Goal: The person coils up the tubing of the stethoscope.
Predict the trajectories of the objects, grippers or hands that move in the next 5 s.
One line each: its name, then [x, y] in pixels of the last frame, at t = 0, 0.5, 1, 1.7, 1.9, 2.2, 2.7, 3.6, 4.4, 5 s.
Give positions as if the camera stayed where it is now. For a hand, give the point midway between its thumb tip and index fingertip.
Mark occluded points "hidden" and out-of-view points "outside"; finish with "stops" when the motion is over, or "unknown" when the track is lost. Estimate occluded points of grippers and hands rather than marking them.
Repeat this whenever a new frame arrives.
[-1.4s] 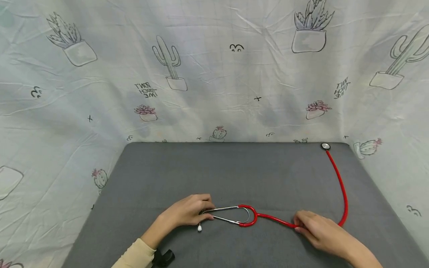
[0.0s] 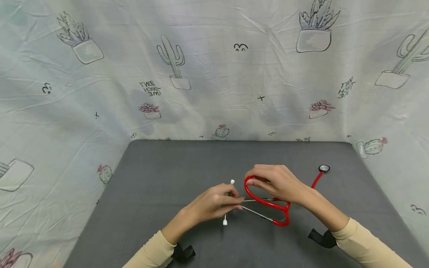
red stethoscope: [286, 211] [275, 198] [260, 168] [241, 154] [238, 152] [237, 156] [240, 162] [276, 194] [265, 177] [248, 158]
left hand: [241, 209] [236, 201] [227, 185] [214, 174] [211, 172] [209, 172] [213, 178] [239, 202] [228, 189] [217, 178]
right hand: [246, 185] [238, 184] [233, 194] [236, 204] [242, 203] [248, 201] [258, 196] [255, 153] [257, 160] [251, 192]

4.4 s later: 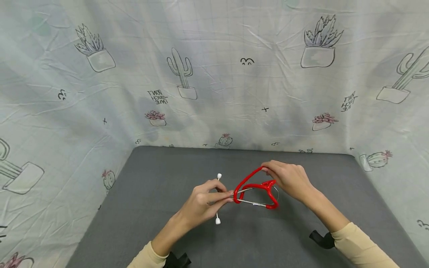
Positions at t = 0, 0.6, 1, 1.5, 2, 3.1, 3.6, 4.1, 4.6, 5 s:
red stethoscope: [268, 188] [252, 168] [245, 164] [237, 154] [226, 147] [256, 192] [284, 230] [273, 202] [257, 174] [235, 149]
left hand: [231, 200] [220, 188] [217, 183] [212, 175] [203, 168] [223, 201] [245, 231] [237, 214] [226, 191] [211, 174]
right hand: [260, 171] [253, 203] [247, 214] [248, 215] [258, 220] [260, 179] [260, 156] [267, 160] [261, 188] [251, 209]

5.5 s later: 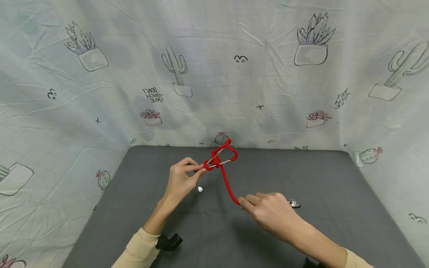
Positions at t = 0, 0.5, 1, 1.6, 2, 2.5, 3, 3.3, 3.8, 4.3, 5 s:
red stethoscope: [227, 147] [233, 164] [244, 186] [251, 191] [252, 190] [250, 184] [247, 175] [238, 163] [236, 171] [240, 179] [241, 174]
left hand: [204, 170] [208, 184] [216, 199] [221, 207] [223, 205] [223, 197] [224, 188] [218, 180] [216, 184] [222, 190] [225, 188]
right hand: [242, 208] [239, 206] [247, 184] [249, 175] [243, 179] [238, 189] [237, 195] [231, 198] [238, 205] [241, 199] [247, 180]

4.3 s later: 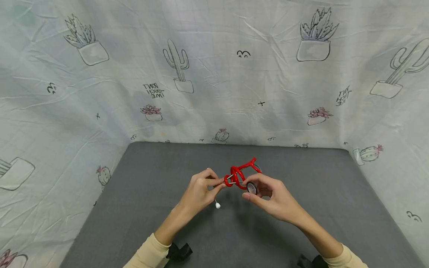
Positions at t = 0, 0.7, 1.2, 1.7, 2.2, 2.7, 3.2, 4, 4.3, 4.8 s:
red stethoscope: [241, 174] [242, 169] [243, 169] [243, 169] [243, 168] [243, 167] [244, 170] [248, 173] [245, 185] [244, 199]
left hand: [223, 186] [226, 183] [228, 183] [228, 182] [229, 181] [227, 179] [227, 181] [231, 183] [229, 193] [229, 205]
right hand: [242, 193] [248, 175] [244, 172] [248, 170] [252, 159] [257, 159] [258, 170] [261, 167] [255, 181] [254, 197]

